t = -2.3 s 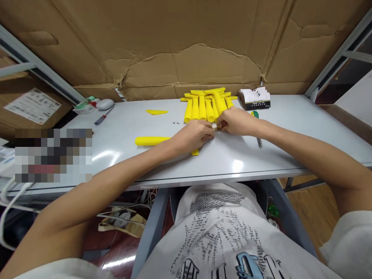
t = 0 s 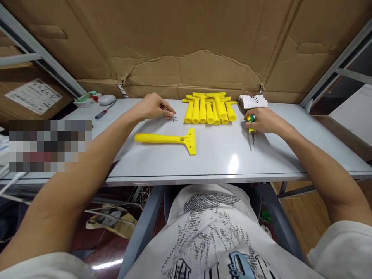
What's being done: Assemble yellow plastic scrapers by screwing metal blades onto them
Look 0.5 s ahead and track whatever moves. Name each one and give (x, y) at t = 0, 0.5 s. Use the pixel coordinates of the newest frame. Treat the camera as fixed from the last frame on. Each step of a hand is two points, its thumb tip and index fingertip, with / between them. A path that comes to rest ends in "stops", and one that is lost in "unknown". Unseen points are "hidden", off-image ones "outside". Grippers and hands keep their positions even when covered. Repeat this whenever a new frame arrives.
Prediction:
green and yellow screwdriver: (252, 129) (243, 128)
right hand: (247, 125)/(245, 122) (239, 121)/(237, 118)

